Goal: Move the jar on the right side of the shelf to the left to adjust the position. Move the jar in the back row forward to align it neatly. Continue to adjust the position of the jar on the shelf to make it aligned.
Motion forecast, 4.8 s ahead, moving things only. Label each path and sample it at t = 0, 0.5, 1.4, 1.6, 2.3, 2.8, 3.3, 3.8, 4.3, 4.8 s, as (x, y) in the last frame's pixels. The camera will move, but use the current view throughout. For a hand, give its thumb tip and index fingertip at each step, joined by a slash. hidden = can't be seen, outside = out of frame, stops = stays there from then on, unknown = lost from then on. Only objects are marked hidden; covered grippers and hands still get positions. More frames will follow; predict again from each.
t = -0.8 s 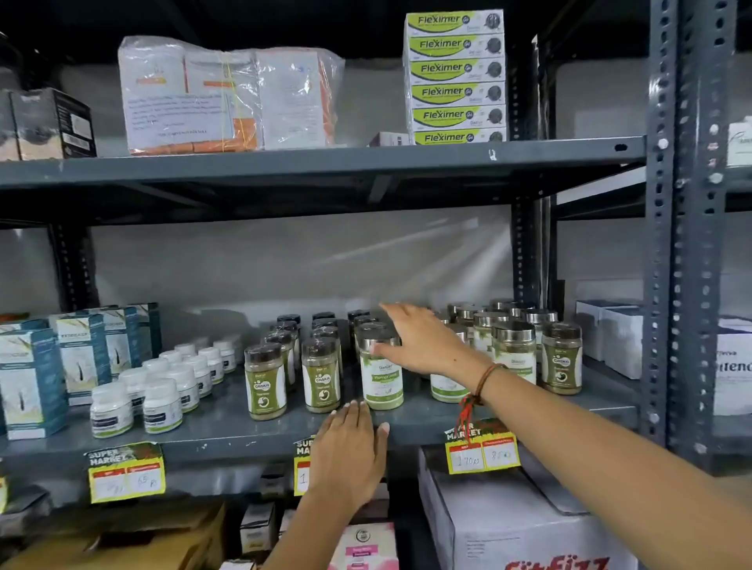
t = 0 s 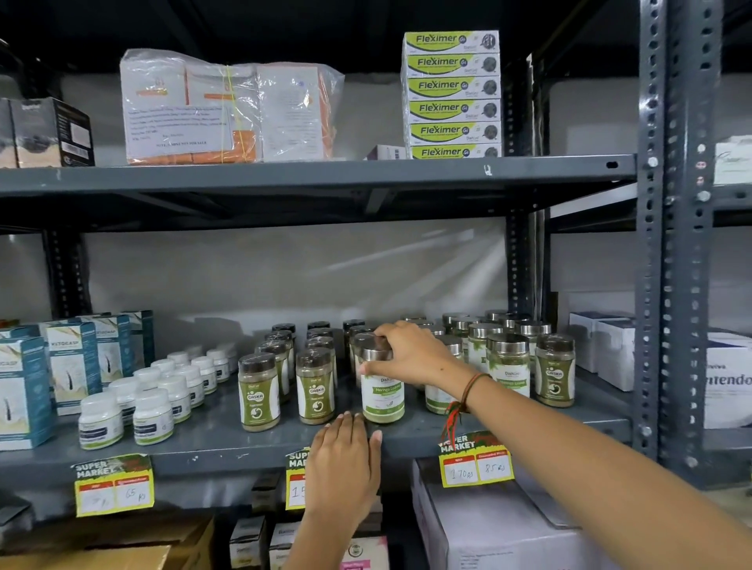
silver-lidded jar with white and green label: (381, 381) (482, 393) (594, 375) stops
dark-lidded jar with olive green label: (555, 370) (555, 370) (555, 370) (555, 370) (549, 367) (545, 357) (505, 275) (385, 350) (375, 381) (377, 380)
left hand: (376, 433)/(358, 416) (377, 440)/(357, 437) (377, 441)/(353, 439) (379, 441)/(353, 439) (373, 437)/(355, 436) (375, 430)/(355, 435) (371, 439)/(353, 438) (370, 435)/(355, 433) (372, 435)/(357, 430) (375, 436)/(358, 427)
right hand: (358, 370)/(381, 351) (454, 372)/(475, 348) (560, 358)/(591, 343) (563, 361)/(594, 349) (529, 338)/(533, 324) (534, 342)/(534, 330) (492, 267)/(490, 248) (377, 328)/(374, 313) (359, 366)/(356, 351) (413, 314)/(417, 295)

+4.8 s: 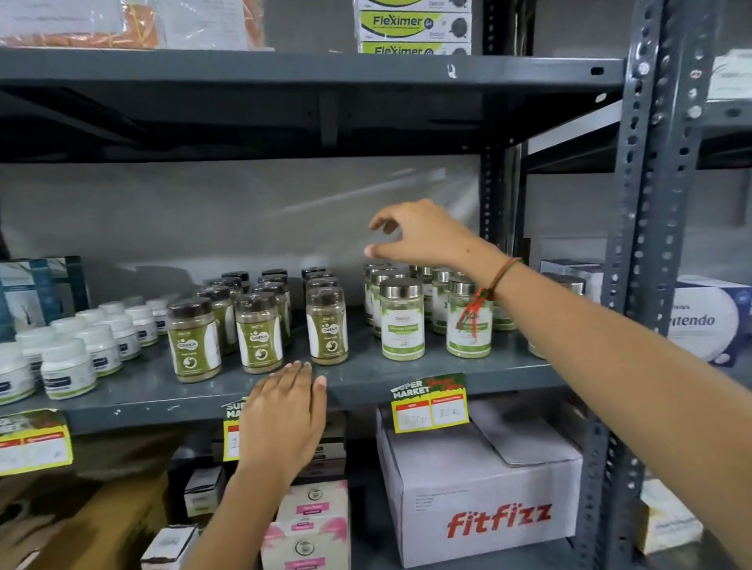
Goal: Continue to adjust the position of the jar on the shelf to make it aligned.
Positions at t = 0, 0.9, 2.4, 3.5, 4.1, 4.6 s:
silver-lidded jar with white and green label: (559, 300) (559, 319) (532, 308) stops
right hand: (363, 249)/(371, 230) (529, 293)/(553, 280) (456, 298)/(459, 271) (386, 277)/(390, 247) (309, 311)/(312, 285) (307, 311)/(311, 279)

